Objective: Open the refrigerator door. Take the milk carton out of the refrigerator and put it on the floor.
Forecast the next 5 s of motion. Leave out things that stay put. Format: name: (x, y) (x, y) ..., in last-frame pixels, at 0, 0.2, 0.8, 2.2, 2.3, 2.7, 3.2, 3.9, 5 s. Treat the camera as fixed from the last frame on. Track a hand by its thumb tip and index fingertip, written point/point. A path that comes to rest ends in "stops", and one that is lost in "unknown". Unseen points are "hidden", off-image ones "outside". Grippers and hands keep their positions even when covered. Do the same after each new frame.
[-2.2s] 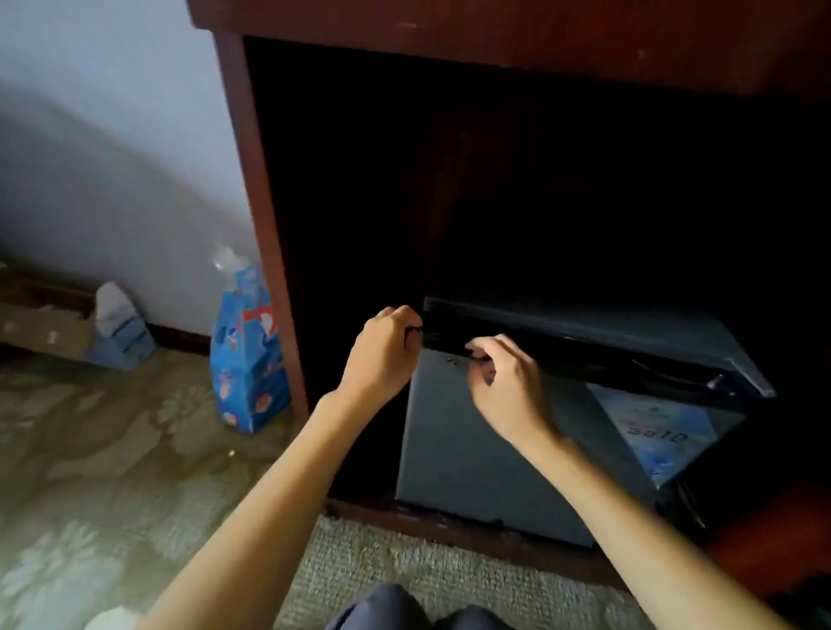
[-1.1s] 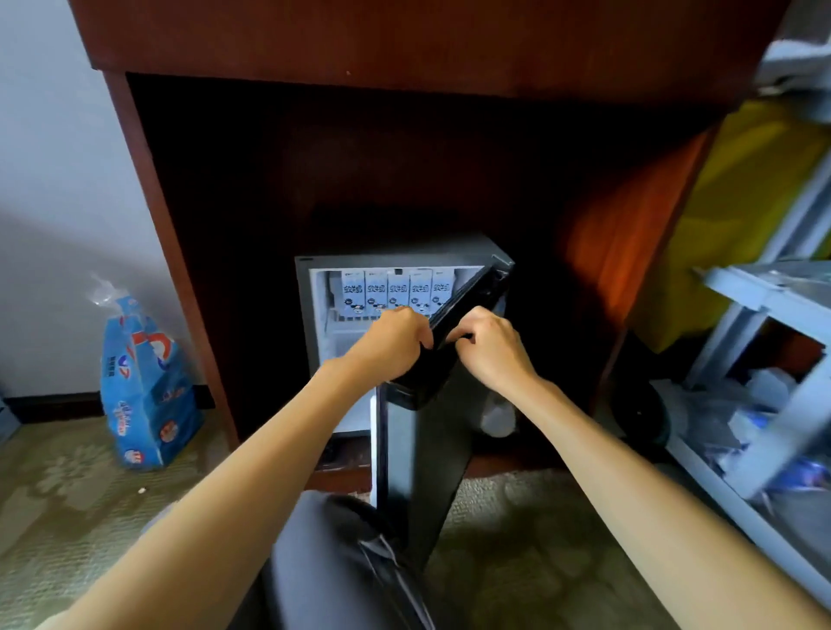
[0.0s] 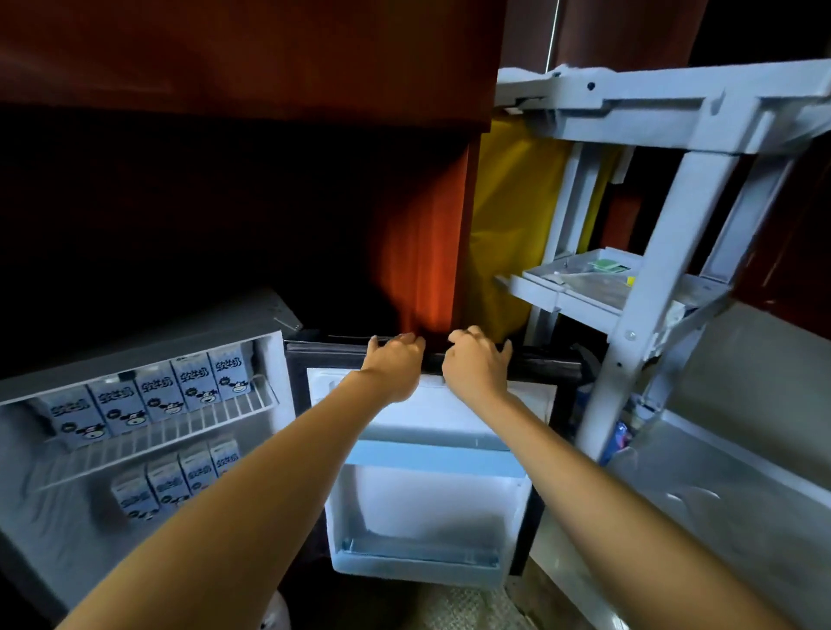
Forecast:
mini refrigerator door: (428, 461) (431, 456) (430, 431) (433, 400) stops
blue and white milk carton: (75, 417) (75, 417) (75, 417) (75, 414) (73, 414) (73, 418) (77, 446) outside outside
blue and white milk carton: (230, 370) (230, 370) (230, 370) (232, 366) (234, 365) (228, 370) (218, 404) outside outside
left hand: (402, 365)/(417, 341) (394, 351)/(418, 318) (375, 330)/(388, 319) (110, 423)/(52, 412) (111, 426)/(62, 416) (108, 430)/(59, 418) (100, 461)/(65, 442) outside outside
right hand: (459, 349)/(453, 340) (458, 329)/(448, 319) (439, 314)/(431, 300) (226, 386)/(254, 372) (229, 384)/(254, 370) (225, 393)/(247, 380) (210, 435)/(236, 401) outside outside

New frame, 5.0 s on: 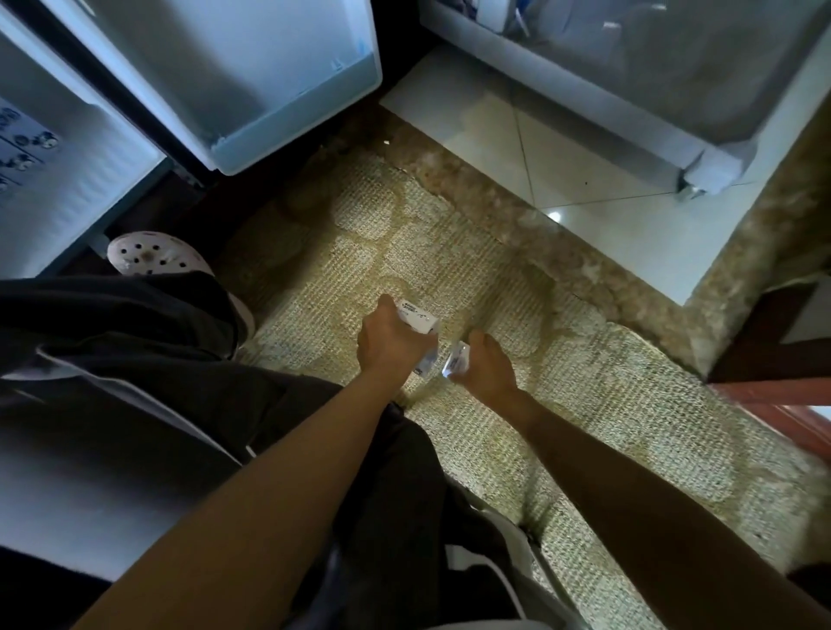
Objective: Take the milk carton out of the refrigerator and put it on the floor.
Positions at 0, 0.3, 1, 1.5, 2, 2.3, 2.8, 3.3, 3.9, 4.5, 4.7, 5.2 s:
blue and white milk carton: (417, 329) (459, 288) (523, 381) stops
blue and white milk carton: outside outside outside outside outside outside outside outside outside outside outside (228, 199)
blue and white milk carton: outside outside outside outside outside outside outside outside outside outside outside (357, 188)
left hand: (438, 333)/(404, 319) (477, 305)/(444, 280) (464, 336)/(457, 332) (430, 289)/(427, 293) outside outside outside outside outside outside outside (243, 192)/(207, 163)
right hand: (446, 374)/(471, 331) (442, 319)/(452, 289) (522, 392)/(537, 369) (511, 342)/(522, 296) (98, 45)/(91, 14) outside outside outside outside outside outside (336, 220)/(355, 181)

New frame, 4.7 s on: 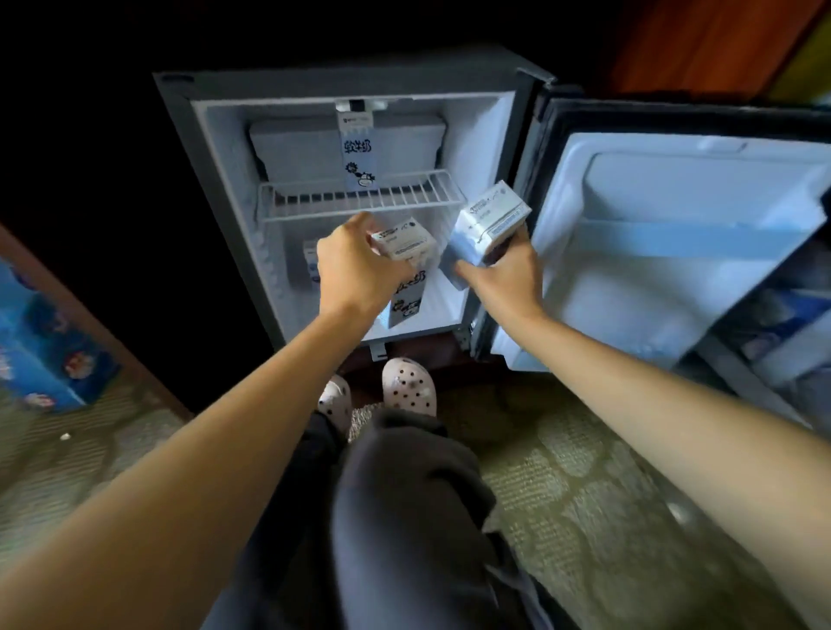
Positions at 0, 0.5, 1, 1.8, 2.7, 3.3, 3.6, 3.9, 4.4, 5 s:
blue and white milk carton: (405, 266) (687, 494) outside outside outside hidden hidden hidden hidden hidden
blue and white milk carton: (486, 227) (683, 482) outside outside stops
left hand: (413, 259)/(388, 233) (657, 468)/(647, 435) (684, 619)/(694, 595) outside/(693, 616) outside outside/(777, 616) (689, 409)/(685, 392) (507, 250)/(509, 241) (333, 204)/(348, 209) (339, 188)/(335, 158)
right hand: (452, 268)/(483, 228) (666, 504)/(700, 485) outside outside/(732, 603) outside outside (736, 447)/(731, 426) (584, 274)/(573, 265) (410, 212)/(403, 207) (373, 187)/(373, 179)

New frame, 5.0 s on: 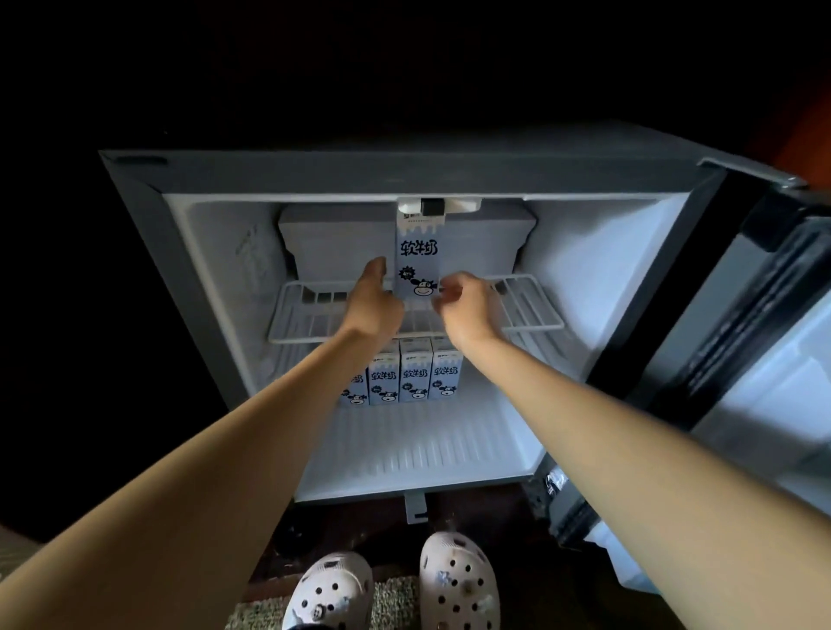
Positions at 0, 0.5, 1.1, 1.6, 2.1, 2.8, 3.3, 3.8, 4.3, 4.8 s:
blue and white milk carton: (418, 256) (425, 258) (515, 363) outside outside outside outside stops
blue and white milk carton: (355, 387) (355, 387) (355, 387) (355, 387) (355, 387) (355, 387) (355, 387) (355, 387) (355, 387) (355, 365)
left hand: (392, 302)/(392, 260) (438, 299)/(402, 259) (497, 398)/(476, 334) outside outside outside outside (450, 564)/(449, 538) (362, 427)/(361, 405) (357, 396)/(346, 342)
right hand: (439, 300)/(438, 288) (442, 305)/(425, 286) (536, 391)/(515, 344) outside outside outside outside (608, 564)/(581, 503) (453, 418)/(443, 382) (444, 389)/(443, 337)

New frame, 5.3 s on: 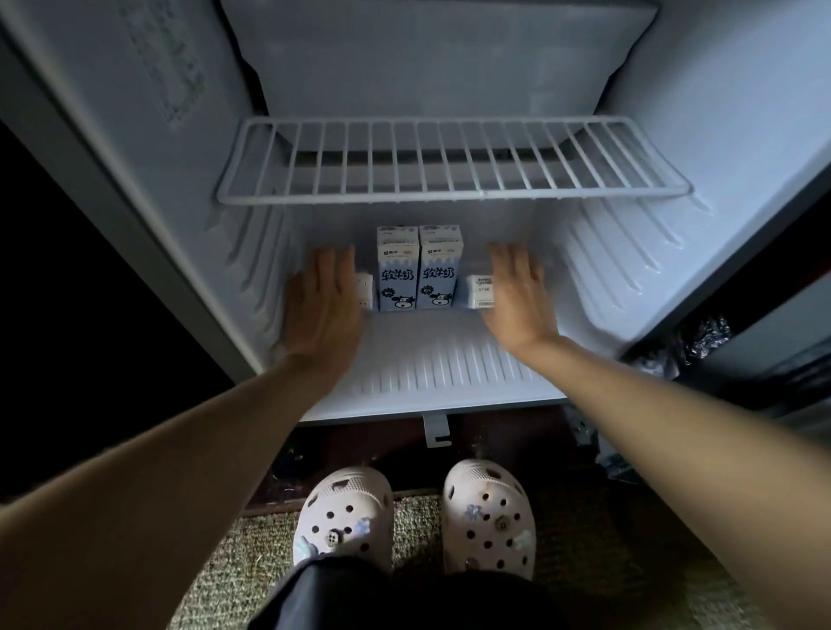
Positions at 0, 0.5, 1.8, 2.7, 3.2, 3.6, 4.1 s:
blue and white milk carton: (360, 291) (373, 325) hidden hidden hidden hidden outside
blue and white milk carton: (479, 291) (497, 328) hidden hidden hidden hidden hidden
left hand: (346, 316)/(337, 259) (367, 338)/(362, 308) unknown
right hand: (500, 306)/(495, 256) (485, 339)/(500, 303) unknown

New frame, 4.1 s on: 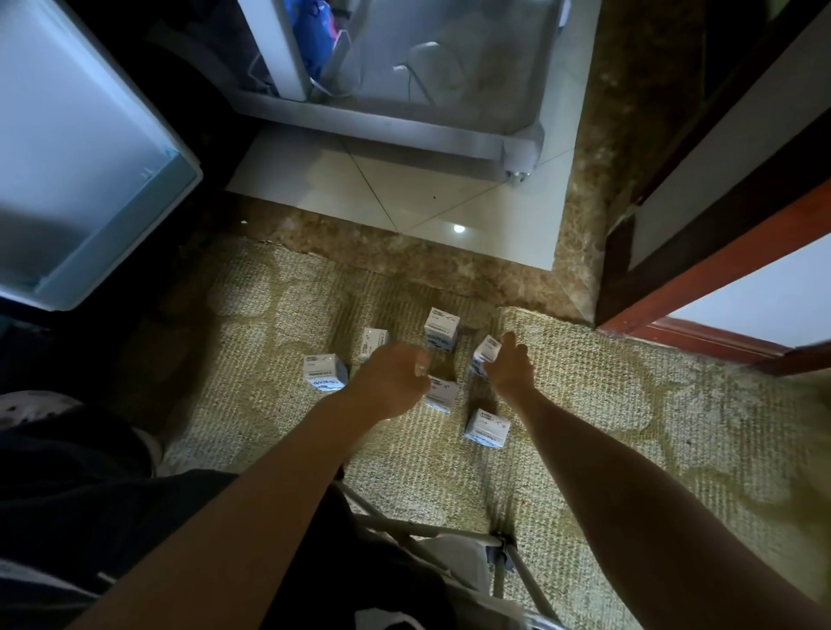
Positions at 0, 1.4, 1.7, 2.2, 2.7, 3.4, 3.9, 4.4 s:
blue and white milk carton: outside outside outside outside outside outside (228, 264) (415, 368)
blue and white milk carton: outside outside outside outside outside outside (243, 244) (486, 340)
left hand: (424, 368)/(427, 356) outside outside outside outside outside (203, 265)/(211, 248) (402, 374)/(400, 350)
right hand: (489, 367)/(506, 337) outside outside outside outside outside (285, 249)/(284, 232) (484, 347)/(486, 320)

